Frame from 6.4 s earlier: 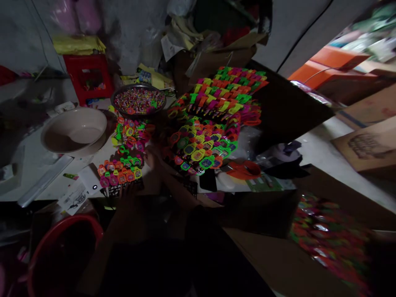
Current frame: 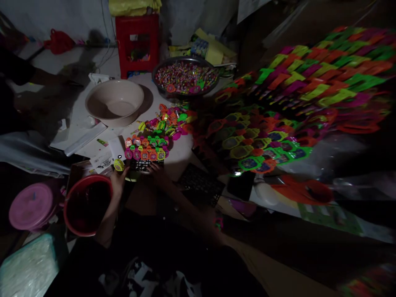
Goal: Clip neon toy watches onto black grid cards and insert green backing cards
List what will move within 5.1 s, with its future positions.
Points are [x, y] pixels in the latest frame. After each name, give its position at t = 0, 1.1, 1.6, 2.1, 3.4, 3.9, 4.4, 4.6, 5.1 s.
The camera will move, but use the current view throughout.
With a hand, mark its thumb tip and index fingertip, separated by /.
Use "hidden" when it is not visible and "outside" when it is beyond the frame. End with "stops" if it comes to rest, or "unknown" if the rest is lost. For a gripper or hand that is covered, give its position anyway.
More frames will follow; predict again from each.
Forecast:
yellow toy watch: [119, 165] [126, 163] [126, 164] [131, 167] stops
magenta toy watch: hidden hidden [177, 140] hidden [139, 166] stops
yellow toy watch: hidden hidden hidden hidden hidden hidden hidden [183, 133] [165, 163]
left hand: [128, 167]/[125, 166] [129, 167]/[126, 165] [129, 168]/[126, 165] [133, 171]/[130, 169] [136, 172]/[132, 169] [137, 169]/[135, 167] stops
right hand: [148, 177]/[146, 167] [173, 147]/[170, 139] [178, 138]/[177, 137] unknown

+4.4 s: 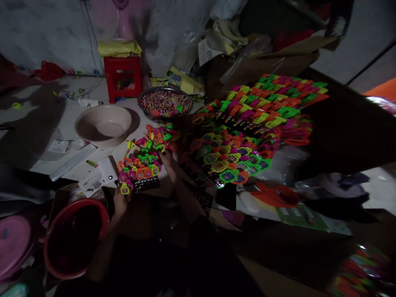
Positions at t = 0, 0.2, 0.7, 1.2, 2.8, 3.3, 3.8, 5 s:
yellow toy watch: hidden [171, 152] [157, 182] [142, 188] [134, 187] stops
green toy watch: hidden hidden hidden hidden hidden [164, 161] [145, 183] [137, 182]

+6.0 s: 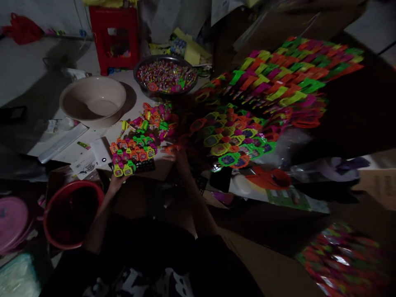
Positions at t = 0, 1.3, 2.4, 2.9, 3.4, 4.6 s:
orange toy watch: [171, 149] [137, 169] stops
magenta toy watch: hidden hidden hidden [166, 142] [155, 166] [144, 162]
right hand: [172, 149]/[171, 145] [135, 173]/[134, 169] [163, 133]/[160, 130] [158, 146]/[158, 146] [145, 172]/[145, 170] [140, 168]/[139, 167]

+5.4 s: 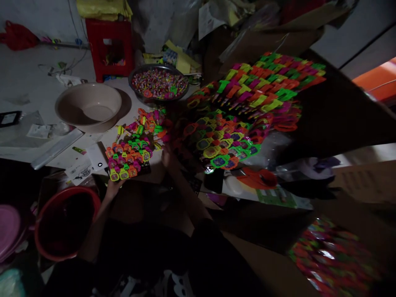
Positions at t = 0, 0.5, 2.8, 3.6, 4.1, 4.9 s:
yellow toy watch: [158, 146] hidden [143, 169] [141, 167] stops
magenta toy watch: hidden hidden [162, 149] [149, 164] [148, 161] [145, 155]

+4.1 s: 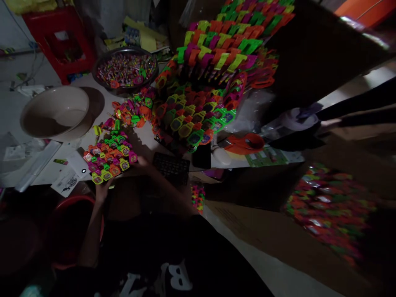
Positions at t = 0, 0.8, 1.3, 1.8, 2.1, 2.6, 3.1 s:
yellow toy watch: [97, 178] [101, 184] [98, 183] [98, 184] [98, 183] [98, 183] [95, 187]
magenta toy watch: [133, 158] [129, 152] [129, 152] [126, 157] [125, 156] [126, 156] [129, 164]
left hand: [114, 177]/[107, 170] [112, 185]/[107, 177] [125, 161]/[121, 157] [123, 164]/[118, 157] [123, 165]/[118, 156] [123, 165]/[121, 158] [124, 173]/[125, 164]

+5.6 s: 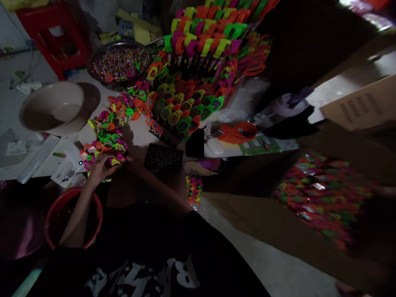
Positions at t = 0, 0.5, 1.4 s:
right hand: [121, 163]/[119, 159] [123, 165]/[120, 164] [129, 130]/[128, 128]

